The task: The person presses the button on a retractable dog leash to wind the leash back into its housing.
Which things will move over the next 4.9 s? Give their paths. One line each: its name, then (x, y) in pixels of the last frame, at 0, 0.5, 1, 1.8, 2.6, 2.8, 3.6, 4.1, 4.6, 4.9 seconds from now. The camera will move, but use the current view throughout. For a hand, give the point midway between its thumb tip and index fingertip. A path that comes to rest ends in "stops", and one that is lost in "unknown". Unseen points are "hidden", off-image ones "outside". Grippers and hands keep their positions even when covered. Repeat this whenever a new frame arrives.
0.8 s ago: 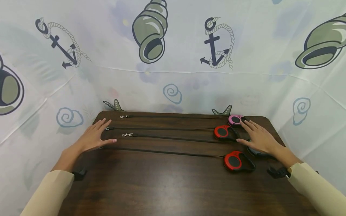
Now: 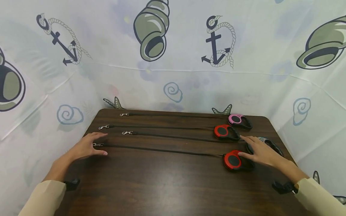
red retractable dog leash: (236, 160) (236, 160) (236, 160) (236, 160) (236, 160) (236, 160) (238, 154) (239, 151) (244, 144) (247, 143)
left hand: (103, 144) (101, 145) (102, 145) (102, 146) (101, 146) (101, 146) (98, 144) (97, 140) (98, 138) (100, 137)
right hand: (235, 144) (235, 149) (231, 152) (230, 155) (231, 155) (231, 155) (236, 149) (238, 144) (244, 136) (248, 134)

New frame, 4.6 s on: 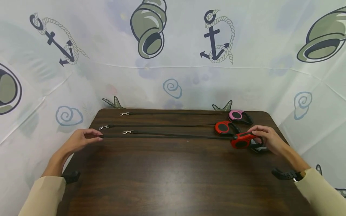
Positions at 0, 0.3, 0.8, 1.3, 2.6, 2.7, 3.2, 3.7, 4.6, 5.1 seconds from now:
red retractable dog leash: (245, 141) (248, 140) (249, 139) (246, 137) (238, 136) (237, 136) (232, 136) (228, 134) (219, 133) (215, 129)
left hand: (98, 138) (99, 137) (100, 136) (100, 136) (113, 133) (114, 132) (119, 132) (125, 130) (133, 131) (139, 130)
right hand: (245, 132) (249, 130) (251, 129) (243, 130) (236, 130) (235, 130) (229, 129) (226, 128) (218, 127) (213, 124)

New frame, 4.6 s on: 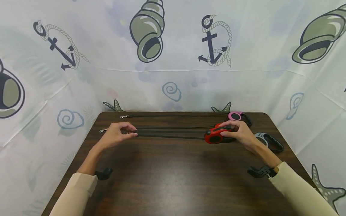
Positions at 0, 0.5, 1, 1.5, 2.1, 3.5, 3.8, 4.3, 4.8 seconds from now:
red retractable dog leash: (218, 136) (214, 131) (208, 135) (208, 139) (205, 136) (195, 141) (193, 141) (192, 142) (191, 142)
left hand: (132, 133) (139, 132) (141, 134) (147, 140) (154, 138) (166, 141) (168, 141) (170, 142) (172, 143)
right hand: (216, 129) (212, 126) (206, 129) (205, 133) (202, 131) (192, 135) (191, 135) stops

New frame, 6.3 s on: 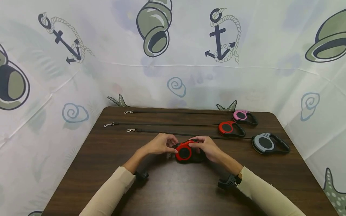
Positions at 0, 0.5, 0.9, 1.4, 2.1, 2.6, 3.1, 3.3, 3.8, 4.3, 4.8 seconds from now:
left hand: (173, 148) (173, 149) (172, 151) (171, 152) (168, 146) (162, 141) (155, 140) (152, 139) (144, 135) (137, 132) (134, 131)
right hand: (185, 143) (185, 146) (184, 148) (184, 148) (194, 142) (206, 141) (221, 138) (226, 137) (238, 134) (246, 133) (255, 133)

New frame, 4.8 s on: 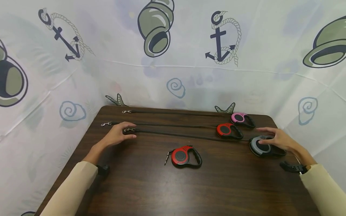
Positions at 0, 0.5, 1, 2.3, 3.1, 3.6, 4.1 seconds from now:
right hand: (253, 135) (255, 137) (256, 139) (257, 140) (261, 138) stops

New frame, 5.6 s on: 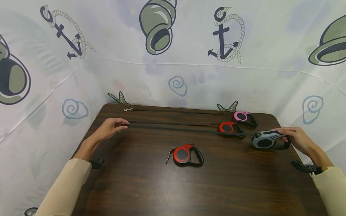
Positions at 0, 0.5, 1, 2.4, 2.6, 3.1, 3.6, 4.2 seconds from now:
gray retractable dog leash: (269, 140) (270, 138) (269, 137) (261, 137) (260, 138) (256, 137) (250, 137) (245, 136)
left hand: (124, 126) (124, 126) (124, 125) (127, 123) (127, 123) (129, 123) (132, 124) (134, 124)

